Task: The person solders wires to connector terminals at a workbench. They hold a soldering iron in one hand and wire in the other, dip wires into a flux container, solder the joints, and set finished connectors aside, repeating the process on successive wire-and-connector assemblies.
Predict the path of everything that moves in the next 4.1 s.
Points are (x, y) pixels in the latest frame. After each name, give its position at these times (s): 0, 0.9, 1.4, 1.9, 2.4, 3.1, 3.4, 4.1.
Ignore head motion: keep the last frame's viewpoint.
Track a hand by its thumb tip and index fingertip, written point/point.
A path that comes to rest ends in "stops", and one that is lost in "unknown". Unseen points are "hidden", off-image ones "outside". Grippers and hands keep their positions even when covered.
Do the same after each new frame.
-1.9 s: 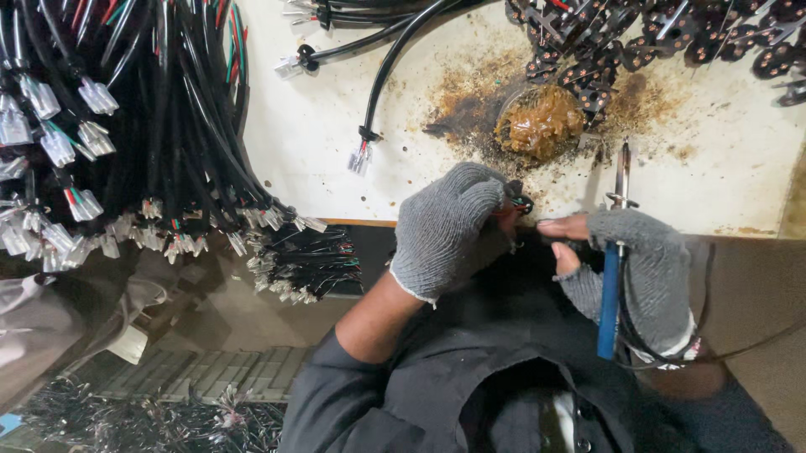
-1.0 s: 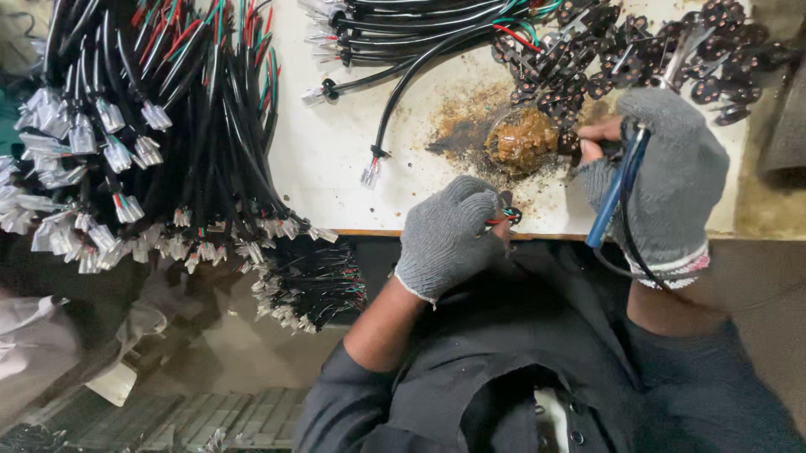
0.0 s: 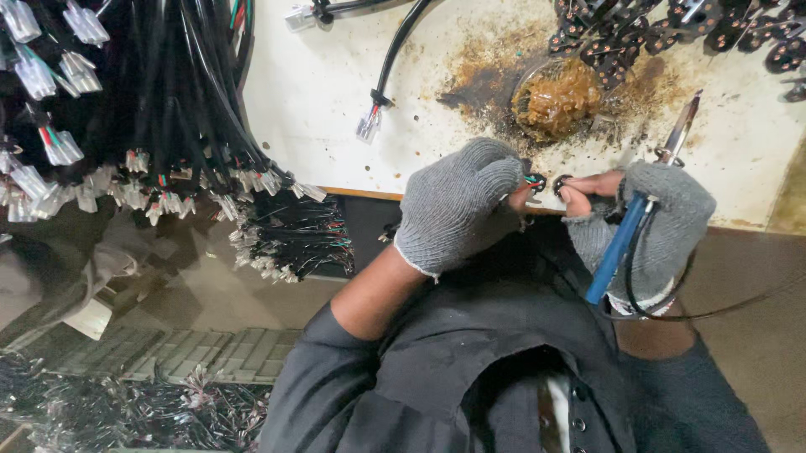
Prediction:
blue-handled soldering iron: (640, 204) (643, 203) (642, 202) (627, 209) (628, 208) (616, 217) (621, 205) (623, 202)
right hand: (562, 191)/(598, 192) (566, 185)/(592, 193) (563, 190)/(607, 186) (558, 183)/(598, 194) (558, 190)/(571, 185) (554, 189)/(574, 195) (557, 193)/(571, 186) (561, 182)/(570, 171)

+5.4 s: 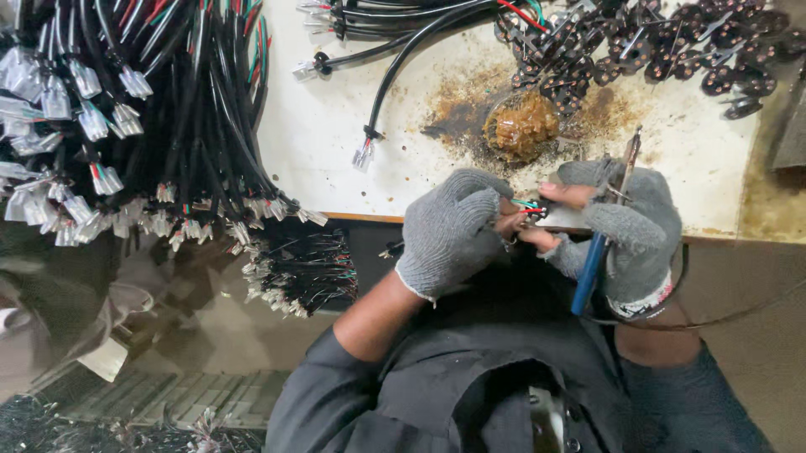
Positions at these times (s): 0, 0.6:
blue-handled soldering iron: (604, 224) (622, 220)
black cable with clear plug: (511, 210) (440, 158)
left hand: (522, 220)/(505, 211) (397, 182)/(402, 165)
right hand: (522, 231)/(551, 188) (545, 225)/(564, 195)

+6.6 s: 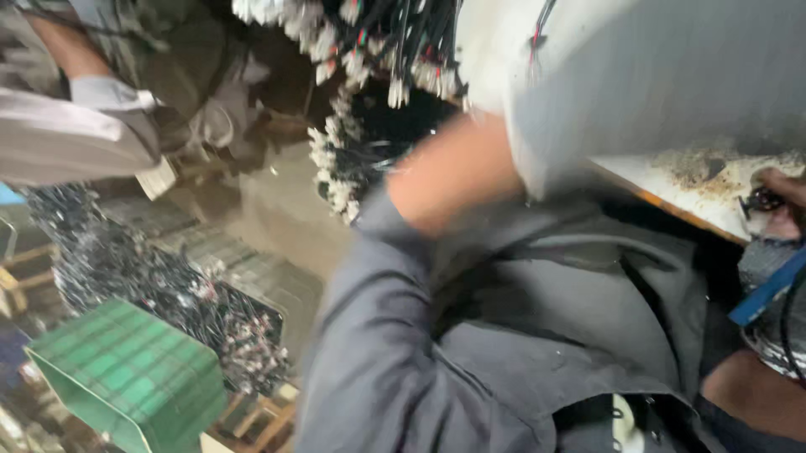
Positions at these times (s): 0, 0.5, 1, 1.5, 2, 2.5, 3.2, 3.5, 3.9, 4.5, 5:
blue-handled soldering iron: hidden (781, 286) outside (779, 251) (805, 321) outside outside outside (799, 305) outside outside
black cable with clear plug: (547, 13) (547, 13) (547, 13) outside (611, 265) (642, 250) (629, 261) (642, 258) (627, 251) (603, 250) (664, 153)
left hand: (749, 210)/outside (743, 418)/outside (763, 139)/outside outside (599, 280)/(620, 247) (670, 251)/(663, 248) (670, 295)/(669, 277) (674, 277)/(673, 262) (677, 274)/(675, 259) (666, 238)/(648, 236) (719, 160)/(698, 155)

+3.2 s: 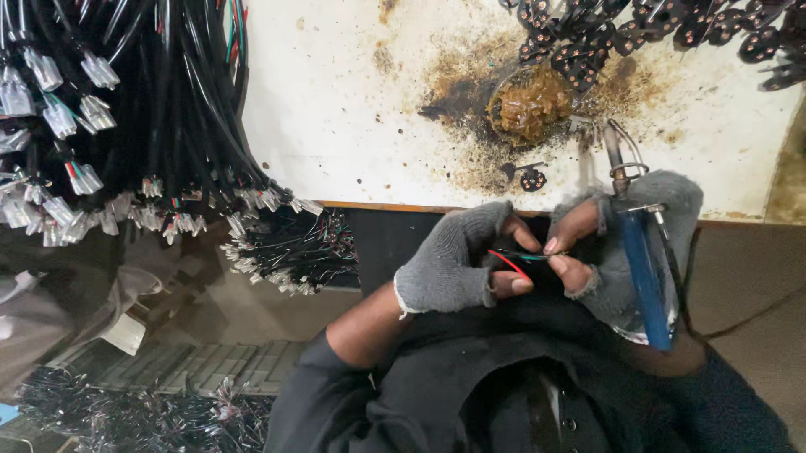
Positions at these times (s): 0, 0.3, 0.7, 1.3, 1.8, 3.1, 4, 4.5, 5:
blue-handled soldering iron: (636, 233) (636, 232) (629, 236) (657, 241) (613, 206) (600, 270) (592, 273) (597, 271) (586, 267)
black cable with clear plug: (494, 257) (501, 250) (487, 250) (465, 262) (463, 163) (501, 218) (510, 224) (509, 222) (510, 216)
left hand: (528, 279)/(525, 260) (525, 262)/(517, 249) (523, 260)/(515, 248) (505, 230)/(487, 238) (503, 154)/(485, 158) (523, 220)/(502, 208) (520, 234)/(509, 203) (525, 230)/(508, 203) (526, 211)/(509, 200)
right hand: (549, 257)/(559, 247) (549, 252)/(563, 240) (540, 251)/(554, 243) (566, 222)/(577, 215) (549, 195)/(561, 189) (558, 261)/(573, 237) (560, 262)/(563, 248) (565, 267)/(570, 256) (561, 265)/(562, 252)

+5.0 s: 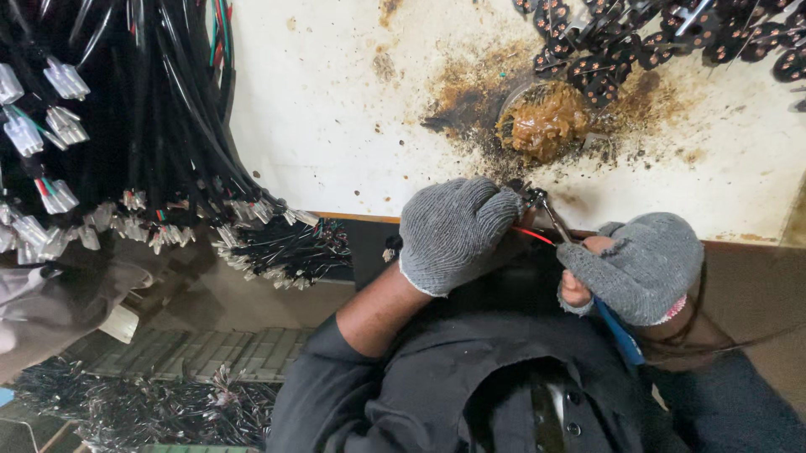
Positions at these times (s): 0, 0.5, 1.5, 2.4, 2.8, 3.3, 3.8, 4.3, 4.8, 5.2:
blue-handled soldering iron: (589, 279) (652, 258) (622, 239) (636, 240) (635, 260) (673, 208) (661, 218) (646, 228) (650, 235) (589, 226)
black cable with clear plug: (514, 229) (513, 228) (516, 225) (500, 255) (503, 263) (443, 136) (463, 133) (448, 213) (504, 265) (501, 216)
round black terminal connector: (534, 198) (537, 198) (542, 201) (493, 197) (498, 203) (448, 62) (475, 49) (454, 130) (555, 231) (529, 206)
left hand: (530, 223)/(513, 212) (529, 221)/(509, 213) (513, 251)/(510, 227) (528, 270)/(516, 257) (524, 274)/(513, 269) (485, 140)/(467, 141) (492, 140)/(478, 136) (478, 218)/(464, 211) (530, 296)/(514, 281) (514, 223)/(499, 211)
right hand: (563, 276)/(565, 263) (605, 242)/(601, 222) (633, 223)/(557, 218) (550, 255)/(556, 243) (544, 266)/(557, 256) (599, 184)/(608, 185) (577, 196)/(594, 197) (558, 204)/(590, 195) (548, 226)/(574, 205) (532, 207)/(538, 184)

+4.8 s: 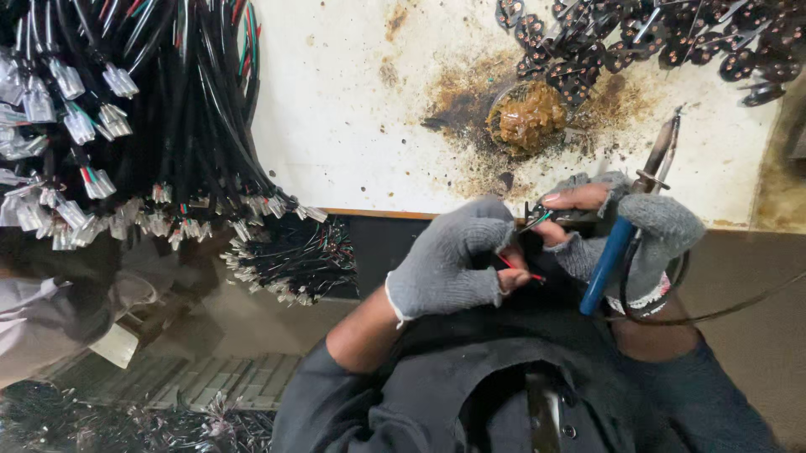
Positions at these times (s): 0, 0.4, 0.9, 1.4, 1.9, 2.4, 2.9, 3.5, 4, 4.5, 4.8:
blue-handled soldering iron: (626, 224) (572, 219) (572, 227) (568, 228) (569, 234) (580, 283) (561, 268) (564, 282) (588, 281) (626, 223) (591, 218)
black cable with clear plug: (496, 255) (493, 213) (496, 211) (498, 210) (501, 206) (505, 207) (502, 198) (505, 202) (508, 206) (507, 203) (514, 206)
round black terminal connector: (538, 214) (515, 198) (514, 198) (516, 197) (515, 194) (518, 198) (514, 189) (518, 196) stops
left hand: (520, 281)/(505, 268) (505, 220)/(491, 207) (496, 233)/(495, 203) (506, 220)/(495, 208) (510, 204)/(494, 204) (510, 210)/(495, 210) (514, 204)/(501, 198) (513, 216)/(497, 207) (513, 216)/(500, 206) (513, 217)/(497, 204) (519, 218)/(509, 202)
right hand: (536, 221)/(558, 200) (521, 205)/(524, 182) (524, 212)/(528, 188) (520, 209)/(529, 193) (527, 228)/(532, 192) (551, 271)/(550, 253) (537, 251)/(533, 251) (545, 268)/(549, 275) (566, 269)/(572, 253) (593, 210)/(584, 209) (534, 204)/(540, 190)

